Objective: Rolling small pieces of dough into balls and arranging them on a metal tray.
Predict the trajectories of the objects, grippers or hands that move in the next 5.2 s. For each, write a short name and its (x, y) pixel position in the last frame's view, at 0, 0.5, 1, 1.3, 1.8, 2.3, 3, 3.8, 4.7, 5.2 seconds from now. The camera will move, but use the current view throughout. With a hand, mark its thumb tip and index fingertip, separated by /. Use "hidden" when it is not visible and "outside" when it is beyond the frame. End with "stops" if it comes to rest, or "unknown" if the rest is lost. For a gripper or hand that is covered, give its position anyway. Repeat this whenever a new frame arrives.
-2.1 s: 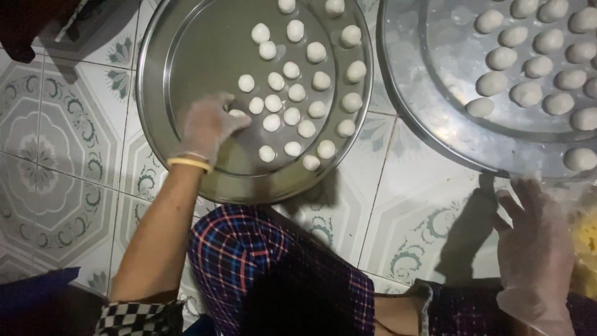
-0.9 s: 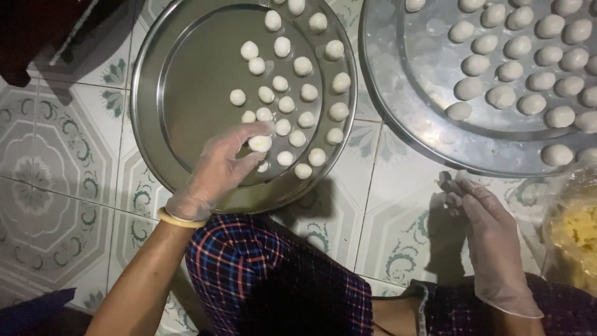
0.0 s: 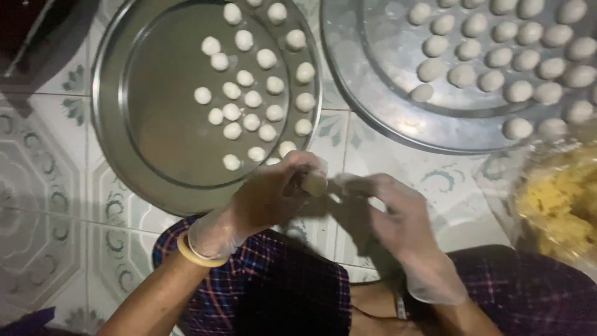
white dough ball: (314, 184) (355, 176) (357, 177) (356, 177) (359, 178) (358, 176) (360, 170) (401, 153) hidden hidden
left hand: (316, 199)/(318, 164) (349, 181)/(369, 148) (356, 187)/(372, 145) (353, 184)/(380, 143) (358, 182)/(380, 142) (361, 177)/(379, 135) (369, 178)/(379, 153) (396, 153)/(393, 143) (422, 121)/(430, 102) (428, 156)/(402, 103)
right hand: (352, 203)/(350, 195) (370, 175)/(373, 178) (372, 177)/(376, 181) (371, 176)/(375, 185) (371, 180)/(372, 182) (373, 179)/(371, 177) (369, 178)/(372, 162) (407, 159)/(402, 133) (496, 167)/(440, 112) (460, 136)/(430, 112)

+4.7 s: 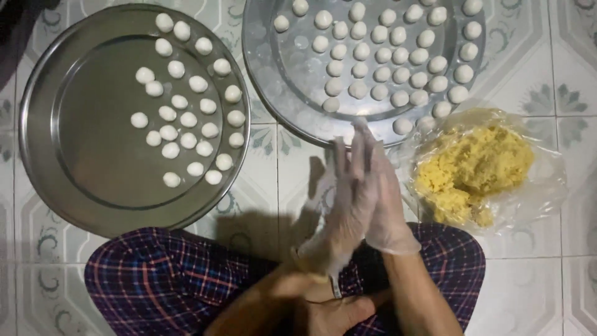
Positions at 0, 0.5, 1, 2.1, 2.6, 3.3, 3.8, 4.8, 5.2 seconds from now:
white dough ball: (330, 105) (330, 105) (330, 105) (329, 126) (356, 162) (381, 180) (373, 183) (346, 144) (354, 137)
left hand: (342, 144)/(344, 129) (351, 172)/(324, 129) (311, 140)/(303, 106) (293, 185)/(298, 190) (356, 169)/(349, 147) (388, 197)/(384, 179) (384, 186)/(378, 177) (362, 147)/(357, 135) (364, 141)/(362, 123)
right hand: (382, 176)/(344, 137) (364, 155)/(343, 137) (330, 156)/(309, 143) (324, 132)/(332, 128) (352, 164)/(353, 154) (384, 189)/(382, 186) (379, 192)/(382, 186) (427, 154)/(433, 151) (362, 148)/(363, 141)

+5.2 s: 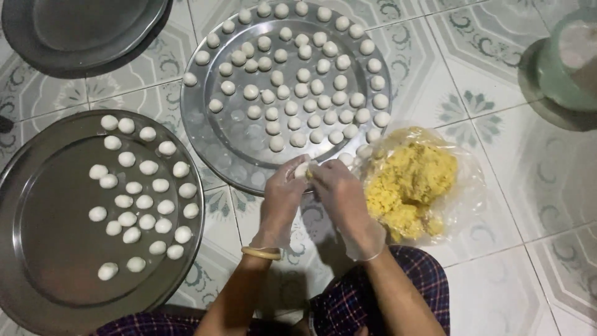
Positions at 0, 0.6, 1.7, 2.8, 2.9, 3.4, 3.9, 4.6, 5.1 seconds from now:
white dough ball: (303, 170) (302, 168) (297, 172) (305, 188) (305, 190) (300, 192) (292, 198) (296, 185) (297, 188)
left hand: (307, 175)/(305, 157) (306, 182)/(307, 177) (297, 165)/(294, 157) (295, 180)/(311, 166) (292, 178)/(307, 163) (287, 180)/(303, 172) (287, 182)/(300, 184) (301, 189)/(300, 163) (298, 185)/(309, 168)
right hand: (310, 180)/(308, 174) (306, 179)/(306, 169) (364, 187)/(373, 165) (304, 192)/(307, 185) (303, 192)/(307, 185) (299, 196)/(299, 191) (290, 198)/(291, 194) (297, 192)/(298, 187) (298, 197)/(300, 190)

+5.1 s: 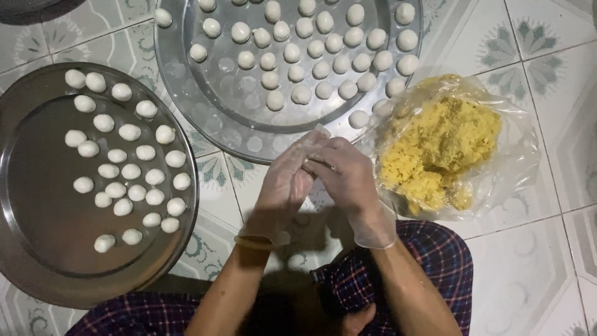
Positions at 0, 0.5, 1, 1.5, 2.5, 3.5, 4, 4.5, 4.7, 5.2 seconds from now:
white dough ball: (303, 153) (304, 156) (306, 163) (307, 164) (288, 194) (334, 214) hidden hidden hidden hidden
left hand: (304, 150)/(317, 129) (295, 138)/(311, 129) (286, 142)/(311, 142) (318, 156)/(309, 158) (273, 158)/(301, 145) (286, 177)/(308, 150) (308, 158)/(283, 133) (273, 162)/(270, 117) (281, 164)/(273, 111) (324, 197)/(294, 128)
right hand: (305, 163)/(308, 155) (299, 175)/(307, 149) (320, 163)/(319, 144) (316, 168)/(316, 161) (320, 180)/(316, 155) (348, 153)/(354, 180) (325, 198)/(297, 157) (291, 185)/(278, 157) (278, 189)/(269, 129) (302, 223)/(265, 115)

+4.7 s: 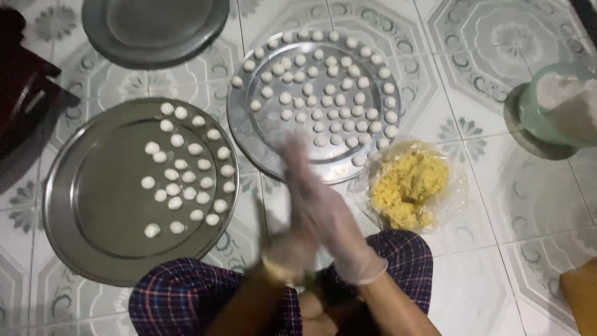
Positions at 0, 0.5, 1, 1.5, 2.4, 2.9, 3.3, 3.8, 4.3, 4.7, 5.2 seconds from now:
white dough ball: hidden hidden (334, 219) (307, 209) (150, 178) (100, 205) (123, 197) (167, 182) stops
round silver metal tray: (314, 106) (314, 106) (314, 106) (314, 106) (314, 106) (314, 106) (314, 106) (314, 106) (316, 121) (298, 158) (292, 156)
round dark steel tray: (141, 191) (141, 191) (141, 191) (141, 191) (141, 191) (141, 191) (141, 191) (141, 191) (139, 185) (118, 185) (109, 183)
plastic bag of yellow filling: (410, 186) (410, 186) (410, 186) (410, 186) (410, 186) (410, 186) (410, 186) (410, 186) (410, 186) (410, 186) (437, 182)
left hand: (300, 184)/(295, 155) (333, 196)/(321, 153) (307, 201)/(313, 182) (282, 184)/(281, 158) (140, 191)/(139, 176) (126, 212)/(116, 204) (157, 208)/(151, 189) (259, 221)/(256, 226) (246, 200)/(230, 195) (215, 196)/(202, 198) (219, 215)/(199, 203)
right hand: (307, 184)/(307, 151) (339, 172)/(318, 133) (344, 180)/(319, 157) (318, 196)/(299, 172) (320, 214)/(342, 198) (306, 223)/(301, 217) (323, 180)/(324, 169) (311, 210)/(304, 201) (314, 197)/(310, 182) (314, 248)/(304, 230) (412, 209)/(412, 186)

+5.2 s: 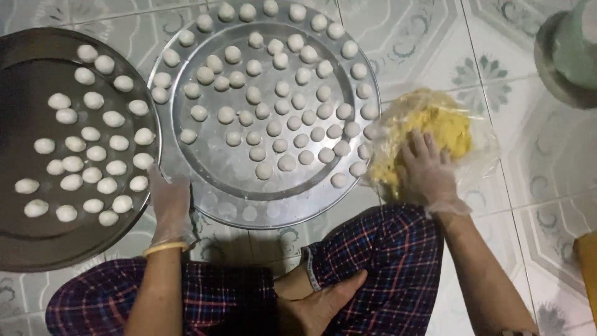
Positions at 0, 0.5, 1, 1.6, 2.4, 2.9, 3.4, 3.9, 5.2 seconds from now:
white dough ball: (339, 180) (339, 180) (327, 180) (311, 179) (298, 185) (294, 178) (293, 186) (306, 187) (293, 162)
plastic bag of yellow filling: (427, 142) (439, 141) (436, 156) (436, 156) (436, 156) (442, 160) (433, 148) (434, 156) (434, 156)
left hand: (181, 181)/(158, 166) (317, 194)/(319, 167) (303, 211)/(299, 188) (297, 183)/(298, 173) (296, 186)/(298, 174) (294, 185)/(293, 167) (305, 191)/(303, 177) (314, 188)/(311, 174) (290, 156)/(292, 148)
right hand: (397, 170)/(400, 145) (377, 157)/(382, 149) (325, 190)/(323, 169) (304, 184)/(304, 170) (297, 193)/(300, 179) (420, 167)/(465, 145) (343, 142)/(351, 131) (440, 159)/(436, 156) (291, 172)/(296, 156)

